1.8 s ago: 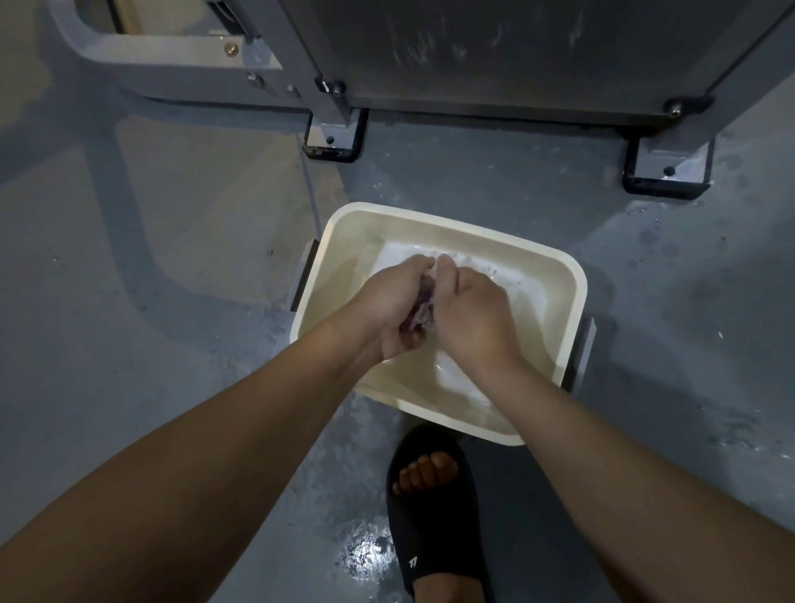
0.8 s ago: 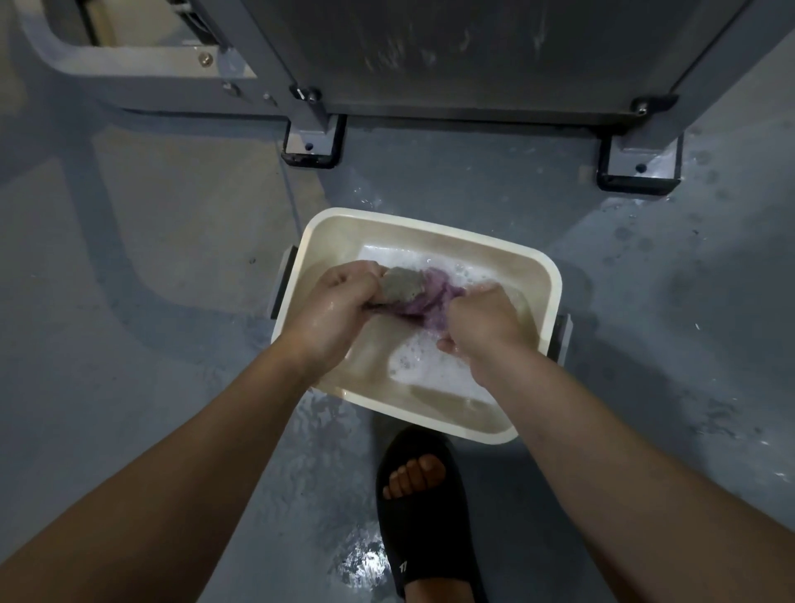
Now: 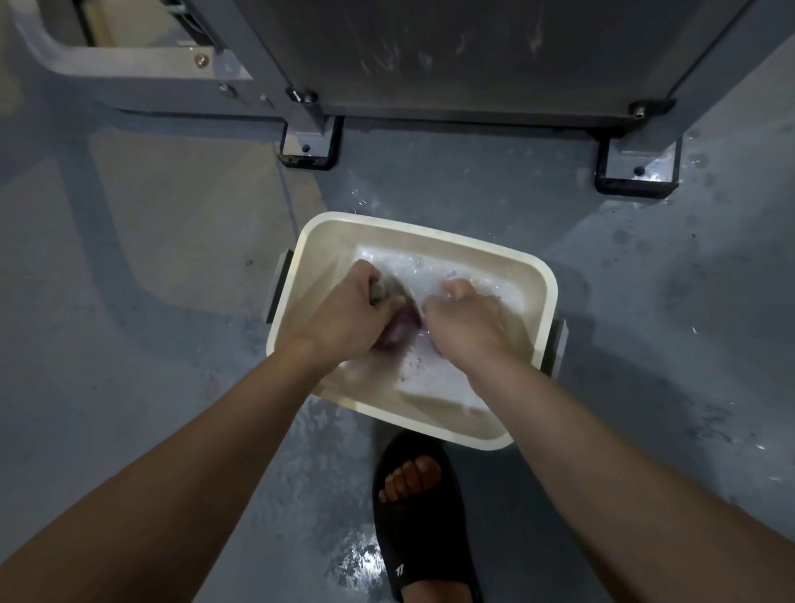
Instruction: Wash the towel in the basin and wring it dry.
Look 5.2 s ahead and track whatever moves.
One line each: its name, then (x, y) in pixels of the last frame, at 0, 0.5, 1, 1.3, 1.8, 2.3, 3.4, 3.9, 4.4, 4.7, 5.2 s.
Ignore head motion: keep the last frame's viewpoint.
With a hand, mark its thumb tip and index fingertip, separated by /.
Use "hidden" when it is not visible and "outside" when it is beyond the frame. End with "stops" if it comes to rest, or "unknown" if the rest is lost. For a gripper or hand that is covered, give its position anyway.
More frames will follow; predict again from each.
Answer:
purple and grey towel: (400, 318) (402, 321) (391, 314) (414, 315) (398, 321) (409, 330) (386, 328) (414, 312) (380, 340) (385, 329) (394, 308)
left hand: (392, 293)/(375, 291) (396, 297)/(399, 314) (401, 293)/(395, 306) (412, 272)/(426, 297) (389, 258)/(404, 296) (390, 314)/(385, 303) (402, 293)/(403, 306) (407, 264)/(399, 294) (396, 313)/(398, 311) (399, 267)/(407, 296) (400, 287)/(395, 306)
right hand: (439, 301)/(442, 281) (414, 337)/(406, 338) (411, 257)/(395, 316) (433, 270)/(410, 317) (422, 286)/(410, 320) (458, 325)/(462, 301) (407, 269)/(391, 323) (436, 306)/(443, 311) (396, 293)/(392, 312) (366, 274)/(366, 315) (415, 251)/(393, 294)

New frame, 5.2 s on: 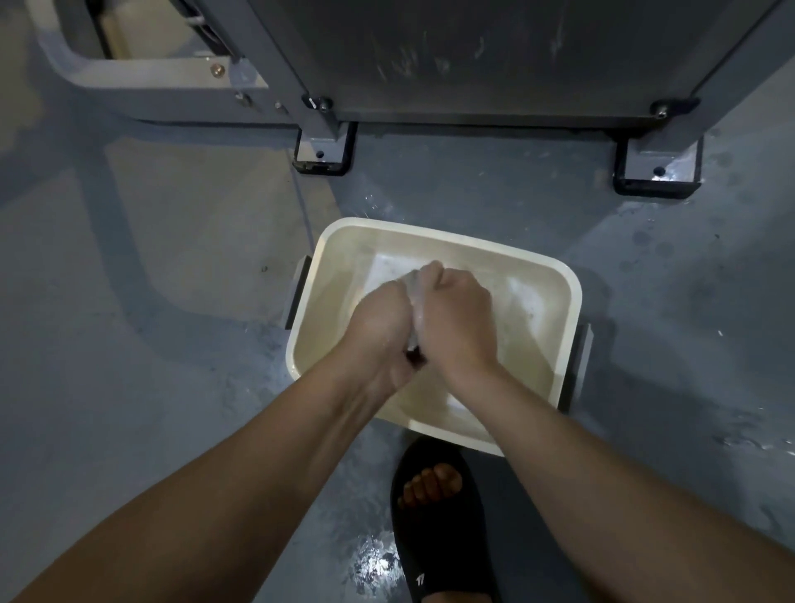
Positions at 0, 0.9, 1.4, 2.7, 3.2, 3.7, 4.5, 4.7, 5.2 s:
purple and grey towel: (414, 313) (421, 346) (395, 337) (404, 313) (398, 339) (421, 327) (416, 331) (427, 343) (419, 340)
left hand: (420, 292)/(416, 311) (413, 333)/(423, 335) (438, 296)/(429, 319) (385, 278)/(397, 290) (401, 306)/(417, 317) (424, 285)/(429, 314) (413, 298)/(404, 305) (406, 321)/(388, 303) (399, 281)/(413, 302)
right hand: (435, 255)/(412, 299) (457, 338)/(454, 328) (395, 260)/(400, 323) (422, 303)/(432, 308) (413, 308)/(417, 319) (443, 267)/(424, 316) (459, 302)/(459, 312) (453, 334)/(453, 327) (376, 293)/(397, 338)

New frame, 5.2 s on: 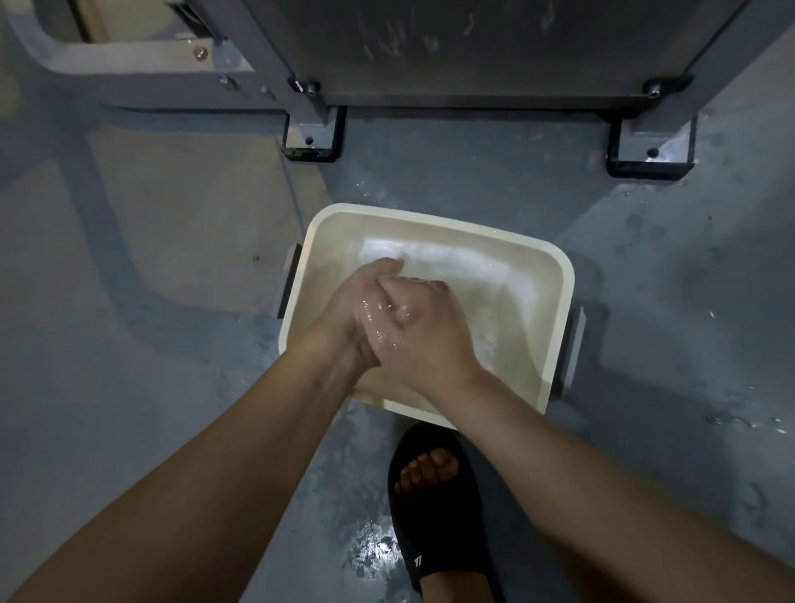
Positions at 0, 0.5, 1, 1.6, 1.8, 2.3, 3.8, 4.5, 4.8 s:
purple and grey towel: (412, 327) (401, 323) (416, 323) (414, 316) (413, 313) (410, 306) (409, 295) (423, 308) (422, 307)
left hand: (391, 268)/(404, 289) (414, 287)/(410, 295) (405, 299)/(411, 316) (418, 263)/(430, 296) (412, 270)/(409, 289) (399, 264)/(430, 280) (428, 347)/(421, 321) (421, 342)/(411, 343) (395, 306)/(401, 313)
right hand: (366, 279)/(389, 325) (425, 240)/(410, 279) (447, 332)/(442, 330) (405, 253)/(403, 305) (418, 245)/(400, 303) (441, 232)/(439, 288) (446, 306)/(407, 263) (435, 312)/(423, 317) (441, 320)/(455, 331)

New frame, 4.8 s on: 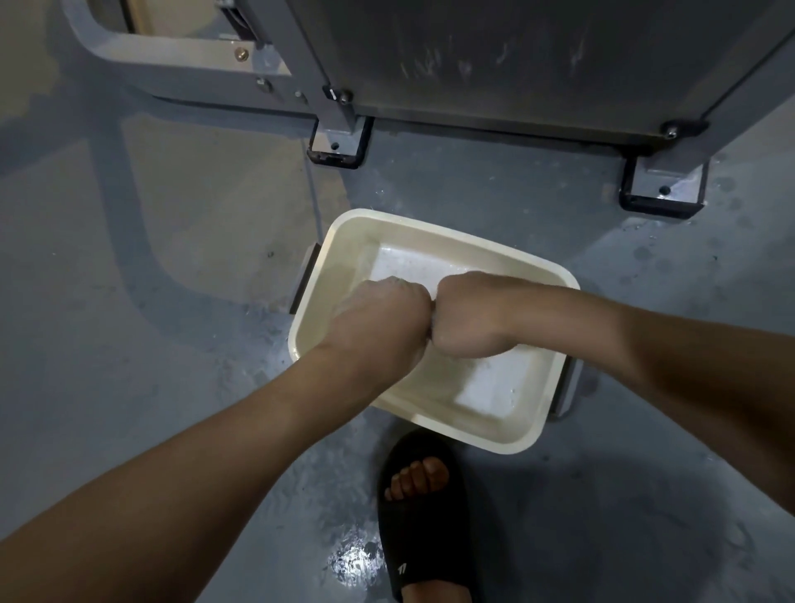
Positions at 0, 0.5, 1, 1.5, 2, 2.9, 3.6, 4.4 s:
purple and grey towel: (432, 315) (428, 308) (422, 300) (419, 293) (417, 285) (487, 282) outside outside
left hand: (406, 312)/(412, 318) (445, 310)/(425, 316) (470, 365)/(432, 344) (405, 328)/(405, 339) (399, 283)/(387, 291) (496, 335)/(477, 285) outside outside
right hand: (450, 330)/(463, 341) (473, 289)/(465, 274) (460, 303)/(471, 302) (445, 336)/(453, 341) (432, 300)/(443, 305) (503, 280)/(493, 279) outside outside

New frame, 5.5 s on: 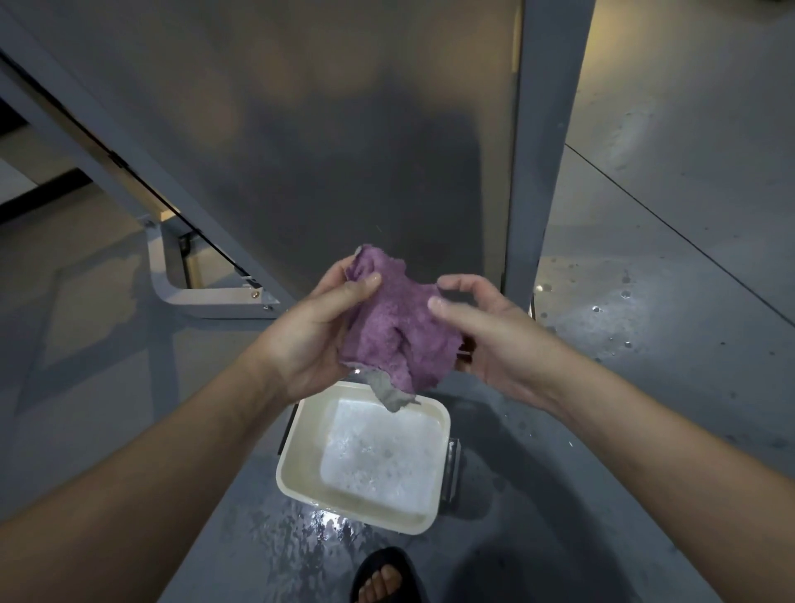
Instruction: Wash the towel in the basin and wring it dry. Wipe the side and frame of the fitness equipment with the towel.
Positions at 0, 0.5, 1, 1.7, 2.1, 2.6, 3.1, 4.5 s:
purple and grey towel: (396, 327) (435, 350) (477, 306) (527, 264) (533, 214) (558, 142) (529, 153) outside
left hand: (385, 285)/(389, 263) (415, 358)/(416, 346) (422, 255)/(469, 303) (455, 259)/(467, 179) (462, 231)/(501, 151) (473, 191)/(521, 95) (484, 189)/(494, 126) outside
right hand: (430, 304)/(429, 288) (457, 342)/(442, 316) (470, 310)/(484, 299) (527, 255)/(534, 241) (544, 210)/(544, 204) (559, 134)/(553, 147) (507, 178)/(522, 184) outside

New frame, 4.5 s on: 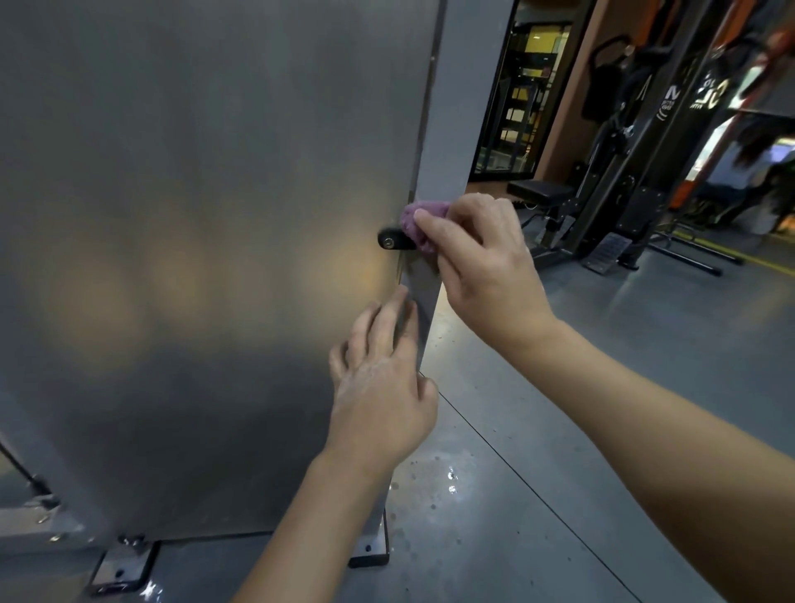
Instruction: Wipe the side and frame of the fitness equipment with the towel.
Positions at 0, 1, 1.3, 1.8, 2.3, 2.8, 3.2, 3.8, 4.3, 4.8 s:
purple and grey towel: (425, 224) (432, 225) (439, 221) (454, 148) (467, 116) (462, 118) (464, 106) (468, 70) outside hidden
left hand: (421, 375)/(412, 299) (413, 355)/(407, 307) (407, 299)/(404, 234) (421, 247)/(434, 170) (422, 217)/(456, 127) (394, 302)/(401, 249) (394, 310)/(393, 234) (380, 266)/(386, 237) outside unknown
right hand: (448, 228)/(434, 209) (440, 233)/(418, 205) (456, 221)/(425, 203) (460, 167)/(435, 125) (477, 138)/(453, 85) (474, 143)/(453, 85) (471, 122)/(451, 77) (474, 77)/(455, 41) outside unknown

